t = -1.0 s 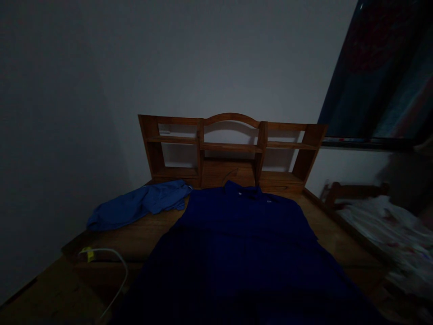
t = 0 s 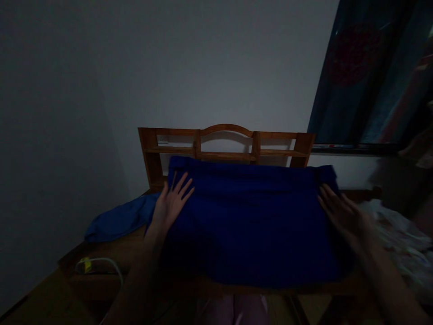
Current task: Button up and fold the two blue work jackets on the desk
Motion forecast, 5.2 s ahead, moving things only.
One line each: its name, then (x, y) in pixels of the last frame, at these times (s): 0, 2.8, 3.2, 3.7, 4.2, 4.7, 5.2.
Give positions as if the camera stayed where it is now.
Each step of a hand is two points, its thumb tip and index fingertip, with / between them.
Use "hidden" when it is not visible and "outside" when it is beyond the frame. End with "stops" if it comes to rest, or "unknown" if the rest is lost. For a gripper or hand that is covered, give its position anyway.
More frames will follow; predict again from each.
dark navy work jacket: (252, 224) (246, 245) (258, 243) (264, 236) (241, 237) (241, 239) (237, 237)
left hand: (167, 183)/(178, 173) (242, 209)/(236, 201) (240, 210)/(238, 206) (221, 177)/(220, 179) (214, 168)/(205, 172) (235, 227)/(234, 215) (252, 275)/(278, 286)
right hand: (341, 196)/(331, 191) (233, 275)/(222, 259) unknown

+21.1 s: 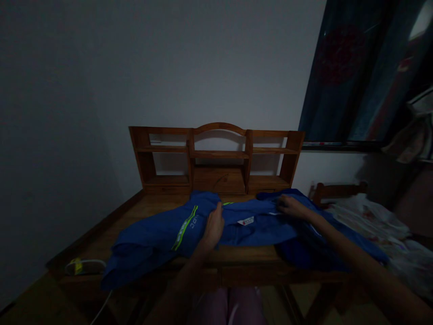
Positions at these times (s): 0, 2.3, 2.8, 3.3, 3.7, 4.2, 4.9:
blue work jacket with neon stripe: (220, 229) (220, 232) (216, 236) (211, 238) (208, 236) (211, 237) (212, 238)
left hand: (220, 215)/(225, 206) (204, 191)/(197, 181) (204, 195)/(204, 196) (208, 200)/(208, 199) (206, 205)/(208, 201) (214, 201)/(212, 201) (213, 199)/(214, 202)
right hand: (279, 207)/(278, 207) (240, 182)/(247, 173) (243, 208)/(248, 210) (224, 195)/(223, 189) (217, 209)/(217, 193) (213, 215)/(213, 201) (223, 204)/(224, 189)

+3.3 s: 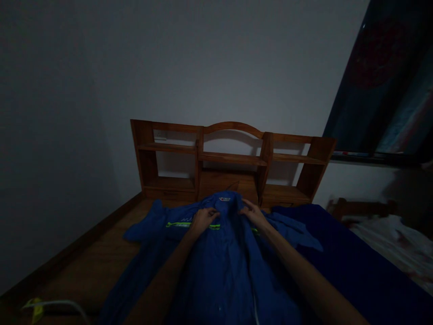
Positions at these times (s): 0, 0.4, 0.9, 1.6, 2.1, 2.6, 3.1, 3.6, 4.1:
left hand: (218, 213)/(218, 212) (215, 219)/(217, 213) (226, 216)/(222, 215) (225, 214)/(225, 216) (233, 226)/(230, 220) (222, 216)/(221, 215) (221, 213)/(219, 215) stops
right hand: (240, 210)/(237, 201) (229, 227)/(230, 207) (225, 234)/(224, 216) (237, 221)/(239, 201) (241, 208)/(236, 203) (229, 218)/(223, 205) (229, 232)/(226, 230) unknown

